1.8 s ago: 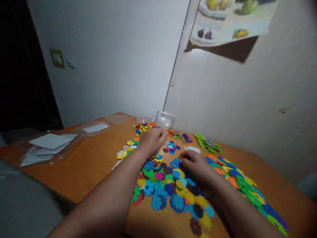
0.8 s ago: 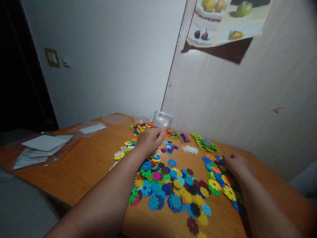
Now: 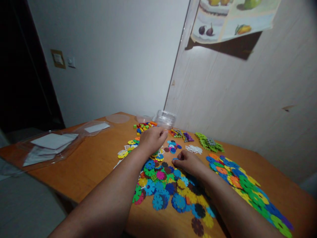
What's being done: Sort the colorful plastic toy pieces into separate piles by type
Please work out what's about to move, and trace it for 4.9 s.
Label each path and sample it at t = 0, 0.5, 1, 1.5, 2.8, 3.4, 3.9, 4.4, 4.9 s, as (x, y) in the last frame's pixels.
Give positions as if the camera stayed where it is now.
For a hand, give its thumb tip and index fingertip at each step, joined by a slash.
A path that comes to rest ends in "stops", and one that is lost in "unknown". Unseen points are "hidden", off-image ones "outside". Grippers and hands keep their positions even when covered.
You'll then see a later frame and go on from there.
blue flower disc: (175, 161) (206, 151) hidden hidden hidden hidden hidden hidden hidden
light blue flower disc: hidden hidden hidden hidden (178, 162) (173, 155) stops
small yellow flower disc: hidden hidden hidden hidden hidden (182, 174) (179, 161) hidden hidden
left hand: (167, 132)/(163, 138) (165, 129)/(160, 136) (158, 132)/(155, 137) (168, 157)/(166, 151) (158, 149)/(161, 148) (161, 156)/(162, 156) stops
right hand: (175, 161)/(180, 161) (206, 148)/(207, 150) (235, 153)/(233, 155) (186, 162)/(186, 164) (178, 160)/(182, 162) (184, 177)/(186, 172) (180, 159)/(182, 160) (186, 176)/(190, 171) (183, 163)/(187, 164)

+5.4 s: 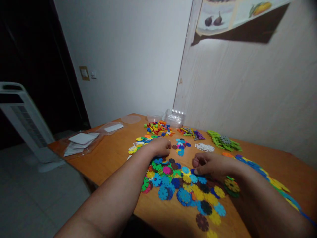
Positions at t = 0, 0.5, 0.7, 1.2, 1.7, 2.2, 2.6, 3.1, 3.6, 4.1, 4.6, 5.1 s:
dark blue flower disc: (194, 172) (193, 168) (193, 167) (191, 164) (185, 154) (185, 154) (185, 154) (185, 154) (185, 154) hidden hidden hidden
magenta flower disc: hidden hidden hidden (193, 170) (192, 169) (181, 153) (181, 153) (181, 153) (181, 153) (181, 153) hidden hidden
light blue flower disc: hidden hidden hidden hidden hidden hidden hidden hidden hidden (186, 164) (181, 156) (181, 156)
right hand: (198, 174)/(198, 169) (196, 167)/(197, 166) (196, 166)/(196, 166) (191, 161)/(193, 161) (194, 173)/(197, 168) (189, 156)/(193, 155) (185, 178)/(189, 173) (185, 177)/(190, 173) (187, 164)/(191, 162) (186, 164)/(192, 164) (183, 175)/(190, 172) (187, 176)/(192, 174)

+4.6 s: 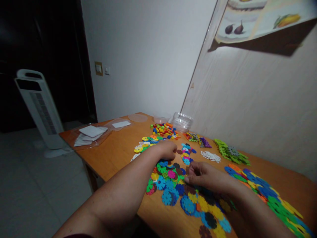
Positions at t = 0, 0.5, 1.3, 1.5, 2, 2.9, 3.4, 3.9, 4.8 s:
light blue flower disc: hidden hidden hidden hidden hidden hidden (198, 183) (198, 171) (188, 161)
left hand: (171, 158)/(173, 155) (173, 157)/(176, 154) (164, 123)/(162, 126) (154, 121)/(154, 123) (152, 123)/(152, 123) (171, 127)/(170, 129) (180, 145)/(178, 147) (179, 147)/(178, 150) (181, 149)/(179, 150)
right hand: (187, 181)/(194, 179) (191, 183)/(196, 182) (191, 175)/(195, 176) (185, 160)/(190, 160) (166, 133)/(171, 133) (205, 172)/(210, 174) (201, 193)/(197, 185) (199, 171)/(205, 176) (201, 176)/(207, 175)

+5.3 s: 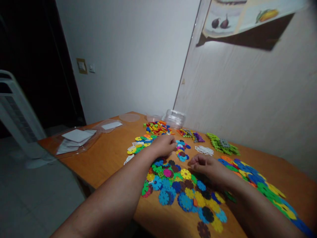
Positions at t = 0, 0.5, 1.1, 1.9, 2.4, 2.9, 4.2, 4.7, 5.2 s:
large yellow flower disc: (186, 173) (184, 172) (216, 156) hidden hidden hidden hidden hidden hidden
sky blue flower disc: hidden hidden (201, 184) (201, 184) (201, 184) (201, 184) (191, 162) (184, 159) (184, 159)
small yellow flower disc: hidden hidden hidden hidden hidden hidden hidden (208, 182) (205, 176)
left hand: (175, 146)/(174, 147) (175, 146)/(174, 147) (173, 144)/(173, 146) (173, 144)/(172, 146) (172, 145)/(173, 147) (174, 145)/(173, 147) (174, 149)/(178, 152) (174, 150)/(175, 152) (173, 149)/(176, 151)
right hand: (191, 166)/(194, 166) (186, 176)/(191, 171) (217, 151)/(221, 154) (213, 187)/(216, 183) (205, 177)/(212, 177) (199, 162)/(203, 161) (195, 164)/(198, 165) (208, 183)/(211, 178) (203, 175)/(209, 174)

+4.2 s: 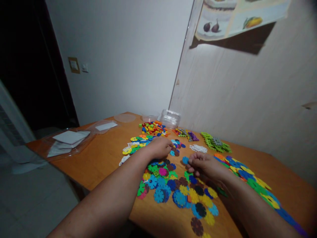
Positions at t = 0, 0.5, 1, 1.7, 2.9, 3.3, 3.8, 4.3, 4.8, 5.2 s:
sky blue flower disc: (185, 161) (179, 158) (179, 158) (179, 158) (179, 158) (179, 158) (179, 158) hidden hidden hidden
small yellow flower disc: hidden (201, 179) (198, 174) (173, 155) (173, 155) hidden hidden hidden hidden hidden
green flower disc: (188, 176) (188, 176) (188, 176) (188, 176) (188, 176) (189, 176) (187, 170) (187, 170) (231, 157) hidden
left hand: (169, 149)/(173, 151) (169, 149)/(171, 152) (169, 148)/(171, 150) (169, 150)/(169, 153) (169, 155)/(171, 157) stops
right hand: (189, 162)/(192, 163) (202, 181)/(204, 175) (197, 173)/(203, 171) (200, 180)/(201, 174) (192, 160)/(197, 159) (193, 182)/(197, 177) (189, 160)/(195, 161) (187, 175)/(191, 168) (233, 153)/(233, 156) (242, 157)/(245, 161)

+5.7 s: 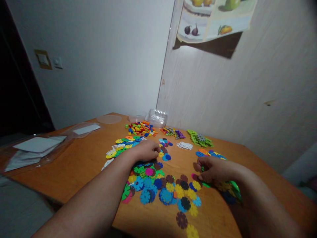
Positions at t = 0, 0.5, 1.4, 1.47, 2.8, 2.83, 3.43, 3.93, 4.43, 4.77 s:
magenta flower disc: (195, 177) (186, 174) (179, 169) (179, 169) (166, 159) (160, 158) stops
brown flower disc: hidden hidden hidden hidden (174, 174) (174, 174) (176, 168) (170, 160) hidden hidden
left hand: (156, 155)/(157, 156) (155, 155)/(157, 157) (156, 155)/(158, 157) (156, 155)/(157, 157) (156, 154)/(157, 156) (155, 154)/(156, 157) (155, 152)/(158, 153) (155, 152)/(158, 154) (150, 131)/(152, 131) (148, 130)/(151, 131)
right hand: (201, 179)/(202, 173) (189, 176)/(192, 174) (182, 176)/(185, 172) (182, 176)/(186, 172) (176, 159)/(179, 157) (176, 160)/(179, 159) (179, 177)/(180, 172) (176, 178)/(177, 172) (173, 174)/(177, 170) (172, 159)/(175, 159)

